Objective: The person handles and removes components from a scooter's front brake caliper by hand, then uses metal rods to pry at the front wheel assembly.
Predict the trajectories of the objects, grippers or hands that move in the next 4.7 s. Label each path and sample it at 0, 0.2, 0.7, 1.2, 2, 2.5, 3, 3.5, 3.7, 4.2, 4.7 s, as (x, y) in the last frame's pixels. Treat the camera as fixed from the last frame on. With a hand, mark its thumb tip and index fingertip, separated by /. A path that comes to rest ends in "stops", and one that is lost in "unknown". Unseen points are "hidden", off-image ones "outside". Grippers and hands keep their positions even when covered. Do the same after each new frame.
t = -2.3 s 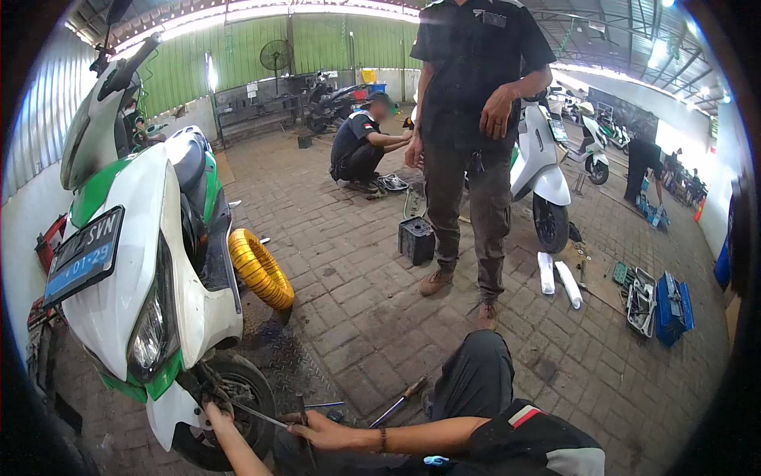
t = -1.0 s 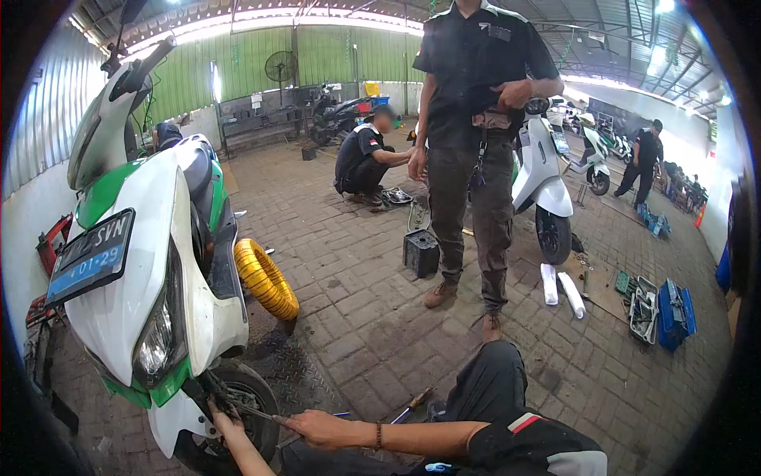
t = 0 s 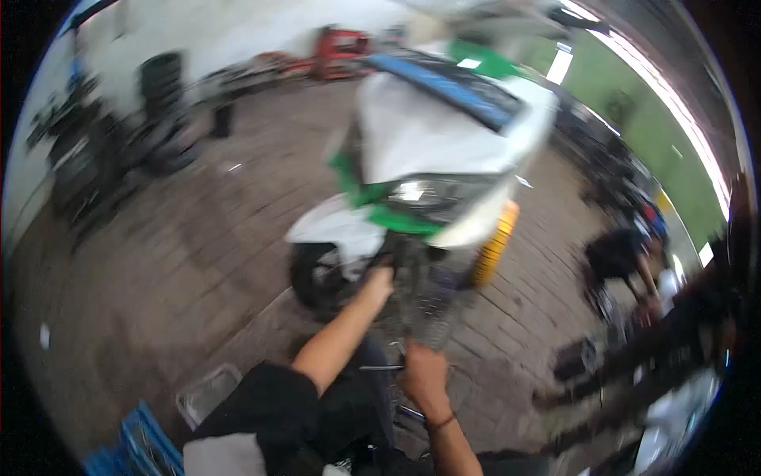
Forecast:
T-handle socket wrench: (404, 339) (406, 325) (412, 342) (403, 348) (401, 348) (397, 341) (408, 345) (398, 339) (396, 336) (406, 348) (474, 374)
left hand: (393, 260)/(399, 254) (392, 260)/(403, 258) (390, 269)/(398, 274) (386, 271)/(397, 279) (384, 265)/(391, 268) (384, 257)/(386, 258) (379, 257)/(382, 259) (386, 252)/(391, 257) stops
right hand: (411, 362)/(411, 353) (402, 350)/(404, 347) (412, 357)/(398, 370) (389, 369)/(408, 364) (401, 367)/(395, 371) (398, 358)/(390, 365) (394, 377)/(409, 362) (390, 358)/(396, 366) (390, 355)/(392, 361) (411, 369)/(397, 372) (478, 404)/(467, 396)

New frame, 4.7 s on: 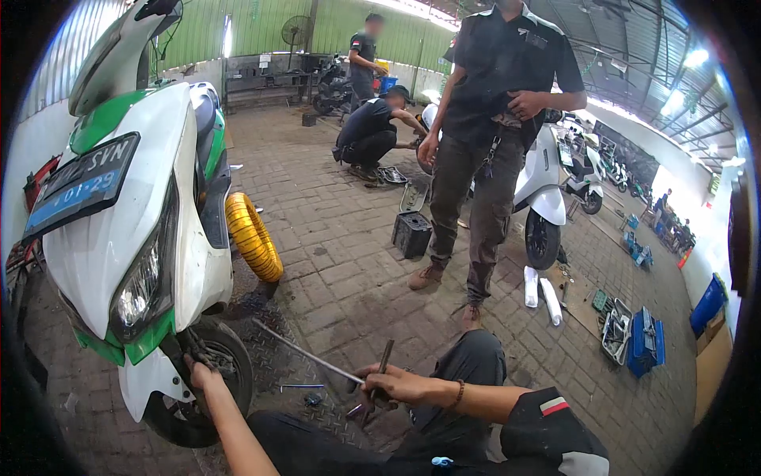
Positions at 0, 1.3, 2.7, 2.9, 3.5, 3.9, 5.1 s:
T-handle socket wrench: (333, 367) (329, 365) (324, 377) (328, 378) (302, 382) (290, 384) (253, 387)
left hand: (182, 352)/(189, 350) (184, 353)/(191, 352) (181, 353)/(190, 351) (183, 350)/(193, 354) (185, 347)/(200, 357) (188, 349)/(205, 361) (184, 355)/(191, 350)
right hand: (365, 382)/(353, 382) (369, 377)/(356, 378) (360, 391)/(346, 387) (363, 392)/(348, 387) (336, 394)/(327, 397) (315, 394)/(310, 401) (266, 397)/(277, 396)

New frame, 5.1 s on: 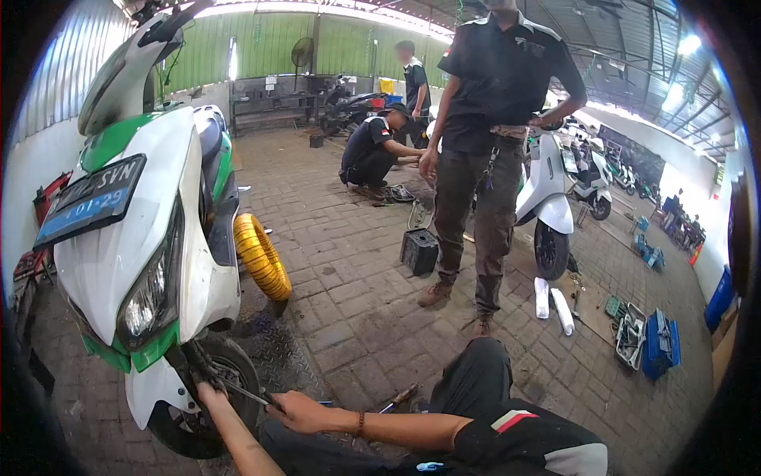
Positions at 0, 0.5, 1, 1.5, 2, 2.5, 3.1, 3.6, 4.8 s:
T-handle socket wrench: (254, 397) (258, 403) (258, 407) (243, 412) (244, 412) (236, 413) (244, 413) (248, 425) (323, 403)
right hand: (266, 408)/(278, 407) (275, 417)/(279, 413) (280, 426)/(282, 416) (269, 435)/(270, 425) (279, 442)/(277, 429) (273, 445)/(267, 429) (279, 444)/(262, 415) (255, 439)/(251, 424) (352, 408)/(347, 406)

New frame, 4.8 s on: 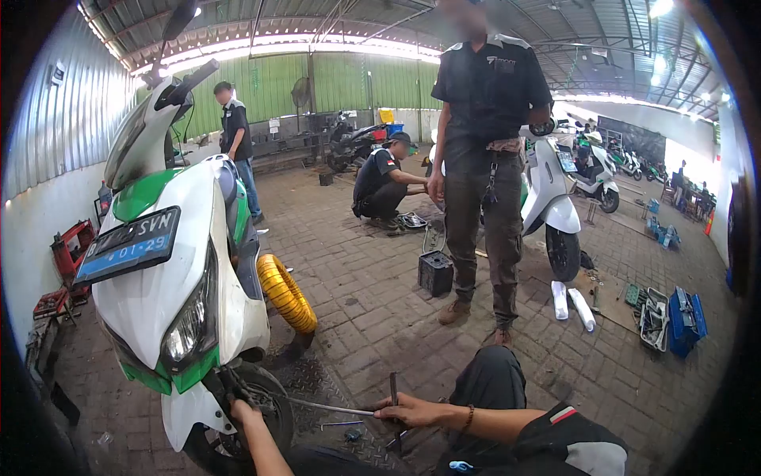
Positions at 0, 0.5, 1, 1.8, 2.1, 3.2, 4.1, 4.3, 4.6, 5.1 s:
right hand: (378, 412)/(374, 413) (373, 405)/(373, 413) (368, 401)/(371, 410) (368, 400)/(378, 411) (370, 398)/(380, 407) (369, 397)/(382, 406) (378, 396)/(384, 401) (377, 398)/(383, 403) (379, 396)/(373, 397) (378, 397)/(386, 405)

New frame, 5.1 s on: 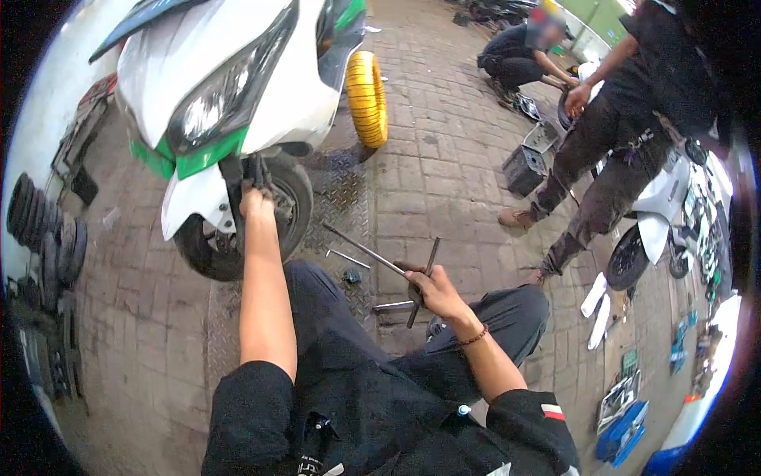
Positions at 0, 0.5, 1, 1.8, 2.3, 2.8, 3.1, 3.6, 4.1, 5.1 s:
T-handle socket wrench: (383, 261) (394, 259) (394, 263) (396, 271) (394, 278) (390, 276) (392, 274) (400, 269) stops
left hand: (249, 181)/(246, 177) (242, 182)/(244, 177) (249, 184)/(254, 178) (251, 188)/(250, 182) (63, 215)/(53, 194) unknown
right hand: (409, 274)/(410, 288) (412, 271)/(410, 278) (410, 276)/(408, 282) (404, 290)/(411, 293) (403, 293)/(409, 296) (402, 292)/(408, 294) (403, 290)/(409, 293) (409, 281)/(416, 289) stops

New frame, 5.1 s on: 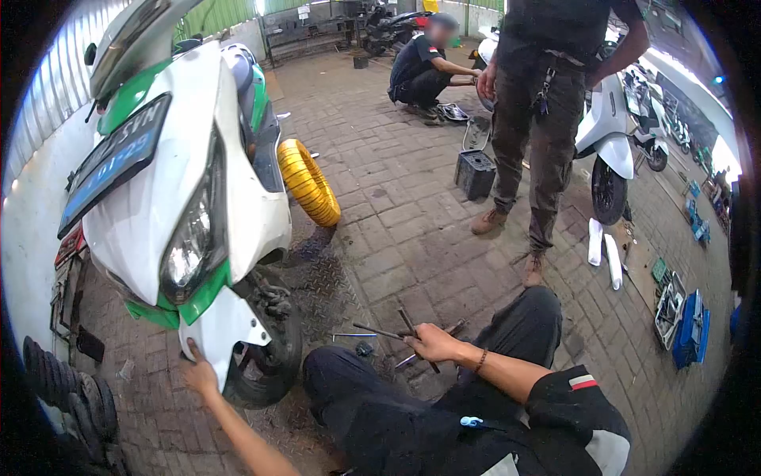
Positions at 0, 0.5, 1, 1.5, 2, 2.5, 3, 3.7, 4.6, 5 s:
T-handle socket wrench: (390, 334) (401, 324) (403, 313) stops
scooter front wheel with white fender: (241, 338) (243, 339) (247, 336) (248, 338) (255, 334) (256, 332) (253, 335) (260, 342) (245, 352) (258, 354)
left hand: (193, 341)/(187, 354) (213, 348)/(193, 360) (215, 346)/(193, 360) (201, 341)/(196, 345) (232, 343)/(212, 354) (230, 348)/(214, 355) (228, 347)/(216, 348) (277, 397)/(262, 390) (264, 410)/(255, 403) (271, 405)/(260, 399)
right hand: (405, 340)/(416, 343) (416, 328)/(427, 332) (428, 319)/(429, 324) (445, 269)/(446, 260) (462, 301)/(463, 285) (455, 295)/(455, 281) (447, 300)/(446, 285) (444, 301)/(443, 287) (452, 317)/(451, 310) (449, 275)/(447, 262)

